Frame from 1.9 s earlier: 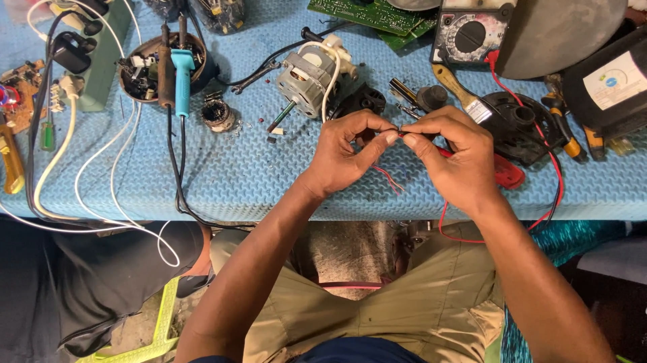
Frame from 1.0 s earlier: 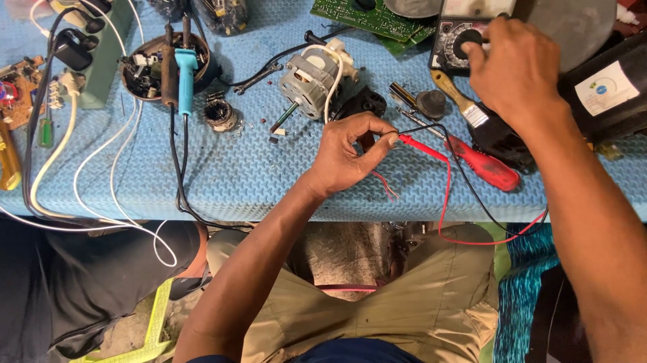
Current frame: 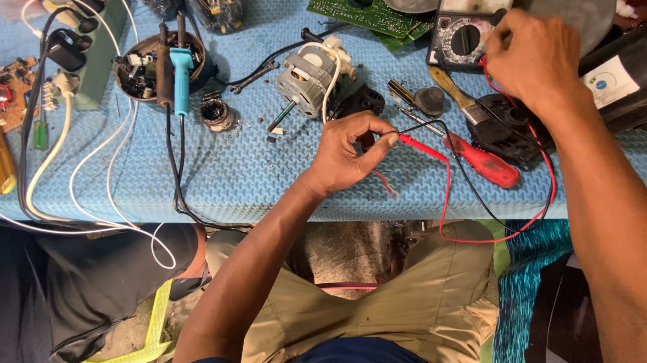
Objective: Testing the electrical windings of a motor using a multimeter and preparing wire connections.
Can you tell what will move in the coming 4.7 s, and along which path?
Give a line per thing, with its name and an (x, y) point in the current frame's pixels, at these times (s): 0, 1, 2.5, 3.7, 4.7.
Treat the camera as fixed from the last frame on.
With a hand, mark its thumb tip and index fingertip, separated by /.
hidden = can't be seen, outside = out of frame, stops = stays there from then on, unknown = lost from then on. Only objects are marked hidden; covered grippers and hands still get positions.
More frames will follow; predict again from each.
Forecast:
wooden-handled paintbrush: (457, 95) (451, 99) (597, 10) outside hidden
right hand: (485, 38)/(495, 43) (477, 102)/(439, 95) outside/(530, 19) outside/(525, 17) outside/(535, 14)

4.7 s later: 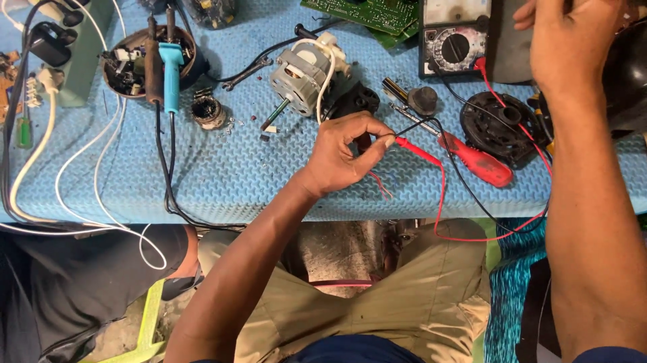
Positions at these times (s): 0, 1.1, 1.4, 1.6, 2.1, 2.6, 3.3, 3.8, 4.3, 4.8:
wooden-handled paintbrush: hidden (523, 18) (516, 22) hidden hidden hidden hidden hidden (522, 52) (522, 52)
right hand: outside/(529, 13) (498, 23)/(532, 46) (494, 28)/(530, 41) (456, 21)/outside (420, 32)/outside outside (455, 5)/outside (498, 37)/(505, 22) unknown

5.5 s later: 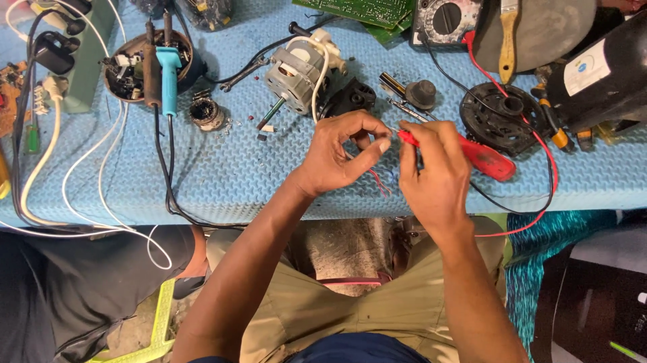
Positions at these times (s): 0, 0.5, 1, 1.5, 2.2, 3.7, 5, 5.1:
red test probe with lead: (409, 138) (435, 139) (433, 144) (429, 143) (425, 145) (417, 167) (410, 167) (410, 166)
black test lead: (397, 131) (411, 122) (397, 128) (396, 126) (394, 127) (401, 133) stops
bundle of thin colored motor wires: (376, 176) (381, 162) stops
left hand: (390, 141)/(389, 139) (380, 131)/(383, 117) (383, 130)/(389, 116) (384, 131)/(390, 119) (386, 131)/(392, 118) (371, 120)/(375, 114) (376, 120)/(381, 116) (377, 120)/(381, 116)
right hand: (406, 135)/(401, 126) (410, 126)/(414, 117) (400, 133)/(403, 126) (401, 131)/(402, 124) (399, 132)/(400, 126) (406, 168)/(405, 156) (405, 164)/(401, 157) (406, 163)/(400, 159)

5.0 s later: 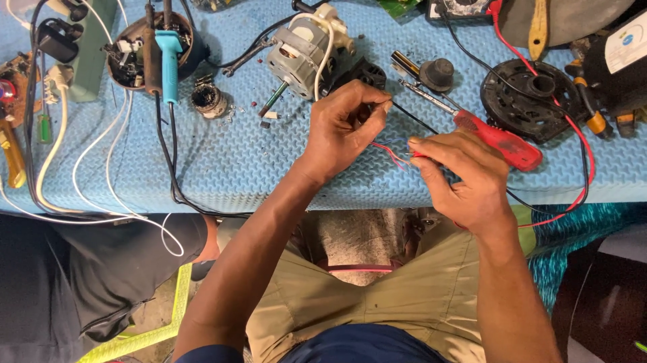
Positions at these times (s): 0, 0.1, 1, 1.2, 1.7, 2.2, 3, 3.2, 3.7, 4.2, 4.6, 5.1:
red test probe with lead: (420, 155) (420, 154) (433, 148) (434, 148) (434, 145) (418, 165) (416, 165) (418, 163) (419, 162) (411, 176) (412, 175) (416, 171)
right hand: (414, 151)/(410, 144) (416, 151)/(409, 146) (426, 146)/(415, 141) (426, 145)/(417, 140) (429, 143)/(421, 136) (413, 161)/(412, 158) (412, 162)/(404, 163) (415, 161)/(406, 161) (417, 159)/(406, 158) (406, 174)/(401, 173) (409, 169)/(397, 173) (413, 166)/(402, 170)

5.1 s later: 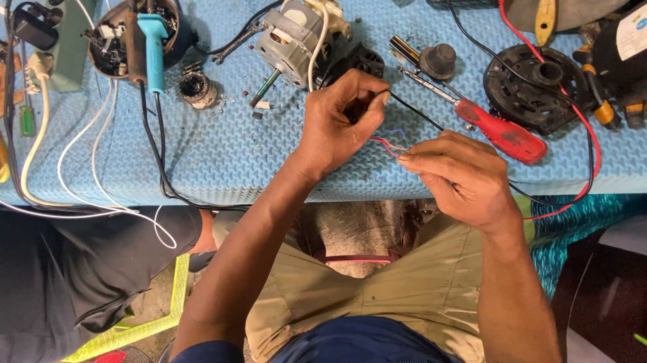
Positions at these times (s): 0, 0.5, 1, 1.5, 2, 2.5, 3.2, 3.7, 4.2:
red test probe with lead: (414, 165) (413, 159) (451, 140) (426, 131) (459, 143) (455, 148) (445, 153) (414, 164) (407, 165)
black test lead: (416, 110) (416, 112) (420, 104) (411, 139) (423, 103) (417, 111) (416, 114) (429, 119) (430, 118)
left hand: (382, 97)/(385, 88) (381, 97)/(385, 88) (382, 98)/(384, 83) (402, 135)/(415, 125) (396, 114)/(403, 99) (398, 120)/(401, 102) (397, 112)/(402, 102) stops
right hand: (411, 159)/(400, 164) (413, 155)/(400, 158) (427, 116)/(431, 94) (420, 123)/(414, 113) (445, 111)/(441, 107) (441, 114)/(432, 112) (415, 165)/(418, 132) (404, 167)/(397, 145) (405, 163)/(392, 161)

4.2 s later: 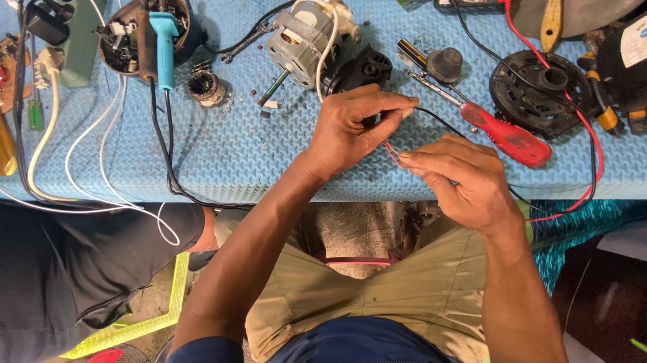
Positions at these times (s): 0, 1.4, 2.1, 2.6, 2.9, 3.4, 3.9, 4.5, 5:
red test probe with lead: (414, 164) (414, 172) (415, 168) (414, 171) (414, 170) (414, 171) (415, 169) (421, 153) (422, 146)
black test lead: (438, 119) (440, 119) (439, 119) (440, 120) (440, 119) (441, 119) (441, 119) (434, 119) (416, 125)
right hand: (412, 162)/(400, 160) (411, 166)/(400, 171) (414, 166)/(401, 164) (417, 165)/(399, 163) (416, 164)/(399, 163) (414, 164)/(398, 166) (414, 164)/(399, 166) (419, 150)/(406, 144) (418, 144)/(409, 137)

